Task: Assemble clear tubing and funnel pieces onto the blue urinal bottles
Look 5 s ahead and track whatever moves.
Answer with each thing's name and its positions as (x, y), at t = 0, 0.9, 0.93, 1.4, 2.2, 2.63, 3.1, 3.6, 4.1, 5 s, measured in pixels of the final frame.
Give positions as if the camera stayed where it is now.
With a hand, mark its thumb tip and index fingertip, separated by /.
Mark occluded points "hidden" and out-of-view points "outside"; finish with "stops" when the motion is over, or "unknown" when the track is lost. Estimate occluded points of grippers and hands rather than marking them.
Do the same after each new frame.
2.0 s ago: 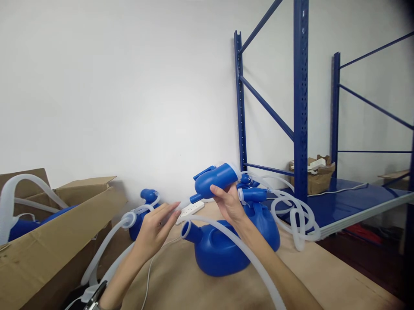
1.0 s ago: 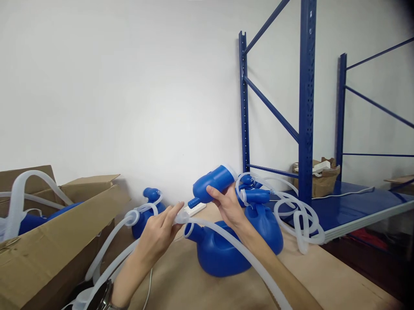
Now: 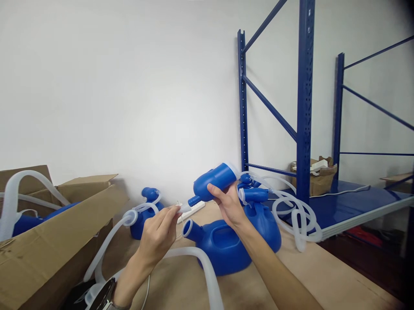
blue funnel cup with clear lid: (214, 181) (212, 184) (212, 184) (209, 187) (208, 188) (233, 173) (243, 171) (244, 170) (246, 173) (235, 174)
clear corrugated tube: (204, 260) (199, 255) (199, 255) (202, 254) (218, 253) (173, 274) (141, 254) (181, 226) (178, 223) (161, 235)
left hand: (176, 212)/(182, 207) (180, 213)/(183, 205) (180, 213)/(183, 205) (180, 216)/(184, 204) (197, 221)/(190, 207) (183, 255)/(191, 221) (179, 225)/(176, 234) (183, 237)/(188, 222) (179, 225)/(179, 219) (168, 227)/(178, 219)
right hand: (209, 185)/(224, 167) (206, 186)/(221, 169) (206, 186)/(221, 170) (202, 192)/(218, 173) (200, 197)/(215, 171) (230, 174)/(240, 163) (243, 169)/(248, 164) (244, 170)/(247, 160) (245, 180)/(245, 160) (232, 181)/(233, 162)

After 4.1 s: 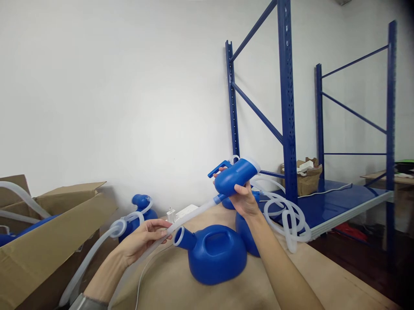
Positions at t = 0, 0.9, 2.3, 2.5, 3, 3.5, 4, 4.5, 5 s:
blue funnel cup with clear lid: (235, 177) (224, 178) (227, 177) (227, 176) (227, 176) (225, 177) (232, 175) (232, 174) (229, 176)
clear corrugated tube: (168, 231) (149, 246) (157, 242) (161, 239) (148, 259) (146, 264) (171, 233) (176, 233) (144, 250)
left hand: (169, 233)/(170, 227) (157, 236)/(168, 227) (161, 252)/(173, 224) (169, 245)/(177, 222) (151, 273)/(175, 229) (160, 266)/(177, 231) (177, 236)/(181, 216) (178, 228)/(175, 238) (167, 228)/(167, 222)
right hand: (233, 183)/(234, 163) (221, 185)/(223, 165) (225, 182)/(224, 164) (227, 180)/(226, 164) (227, 180)/(226, 164) (223, 181)/(225, 165) (234, 174)/(231, 166) (228, 176)/(235, 164) (225, 178)/(231, 165)

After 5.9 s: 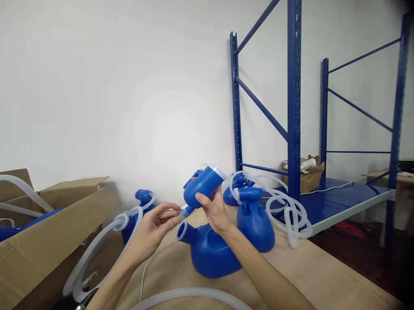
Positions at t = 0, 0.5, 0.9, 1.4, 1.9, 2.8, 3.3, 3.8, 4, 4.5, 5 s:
blue funnel cup with clear lid: (203, 186) (195, 194) (194, 196) (196, 194) (195, 195) (193, 197) (197, 195) (196, 197) (196, 196) (191, 196) (191, 196)
clear corrugated tube: (188, 292) (186, 290) (152, 262) (154, 264) (159, 264) (184, 283) (186, 287) (186, 290) (186, 284) (184, 282) (186, 280)
left hand: (181, 216)/(180, 212) (176, 231)/(179, 232) (171, 238)/(173, 240) (174, 243)/(173, 239) (174, 244)/(171, 243) (184, 220)/(180, 226) (180, 217)/(179, 221) (181, 218)/(182, 214) (183, 216)/(180, 217) (177, 223)/(175, 229) (181, 224)/(178, 232)
right hand: (196, 194)/(207, 172) (189, 204)/(193, 183) (186, 209)/(191, 186) (188, 205)/(193, 184) (188, 207)/(193, 185) (184, 211)/(191, 188) (186, 196)/(201, 185) (187, 199)/(203, 188) (186, 199)/(202, 187) (178, 205)/(194, 188) (178, 205)/(196, 184)

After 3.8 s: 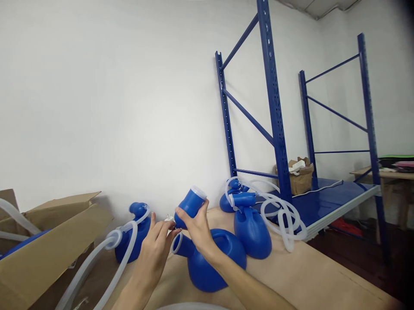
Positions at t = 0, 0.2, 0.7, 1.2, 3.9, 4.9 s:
blue funnel cup with clear lid: (190, 207) (190, 206) (184, 206) (185, 206) (201, 227) (201, 227)
clear corrugated tube: (181, 307) (182, 300) (180, 299) (183, 296) (131, 292) (145, 301)
left hand: (176, 229)/(177, 225) (177, 227)/(175, 228) (172, 235)/(171, 241) (175, 236)/(174, 245) (151, 244)/(156, 231) (179, 261)/(176, 240)
right hand: (181, 209)/(197, 197) (180, 209)/(196, 196) (172, 216)/(188, 197) (172, 216)/(189, 193) (203, 229)/(203, 222) unknown

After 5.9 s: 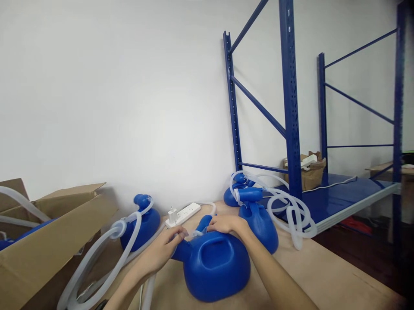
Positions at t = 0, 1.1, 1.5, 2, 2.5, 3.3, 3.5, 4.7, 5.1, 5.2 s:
blue funnel cup with clear lid: (204, 225) (204, 225) (204, 225) (204, 225) (204, 225) (204, 225) (204, 225) (204, 225) (223, 243) (223, 244)
clear corrugated tube: (149, 289) (156, 299) (156, 300) (160, 298) (147, 297) (147, 220) (147, 221) (228, 270) (242, 276) (240, 275)
blue urinal bottle: (216, 266) (215, 269) (215, 269) (215, 271) (215, 271) (221, 189) (226, 180) (225, 211) (226, 216) (225, 216)
left hand: (185, 230)/(188, 237) (183, 236)/(182, 238) (183, 236)/(180, 237) (182, 236)/(180, 240) (186, 237)/(182, 233) (146, 234)/(150, 218) (141, 235)/(139, 235) unknown
right hand: (206, 231)/(211, 236) (186, 249)/(186, 247) (189, 245)/(187, 249) (186, 252)/(187, 250) (188, 248)/(186, 248) (230, 173)/(236, 167) (238, 171)/(245, 163) (216, 207)/(210, 195) (215, 203)/(213, 193) (216, 206)/(213, 193)

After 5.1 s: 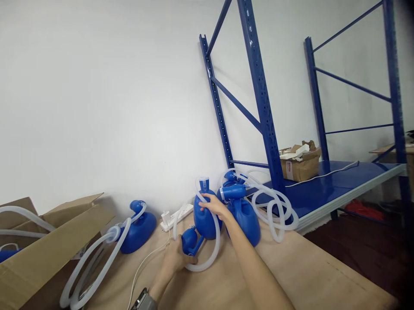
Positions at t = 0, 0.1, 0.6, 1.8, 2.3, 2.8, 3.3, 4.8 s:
blue funnel cup with clear lid: (189, 240) (188, 241) (164, 217) (174, 204) stops
clear corrugated tube: (199, 268) (199, 267) (177, 255) (173, 259) (158, 238) stops
blue urinal bottle: (207, 214) (207, 215) (202, 236) (192, 241) (197, 221) (202, 215) stops
blue urinal bottle with tube and funnel: (137, 232) (137, 232) (137, 232) (137, 232) (137, 232) (137, 232) (135, 232) (186, 274)
left hand: (194, 259)/(183, 239) (188, 258)/(180, 237) (162, 227)/(159, 213) (158, 218)/(149, 213) (153, 242)/(156, 242) (115, 246)/(99, 236) (123, 234)/(121, 229) (150, 296)/(148, 270)
right hand: (199, 203)/(199, 194) (200, 206)/(200, 194) (190, 210)/(194, 216) (193, 227)/(191, 207) (199, 207)/(205, 196) (199, 198)/(213, 191) (190, 273)/(182, 249) (192, 248)/(197, 226)

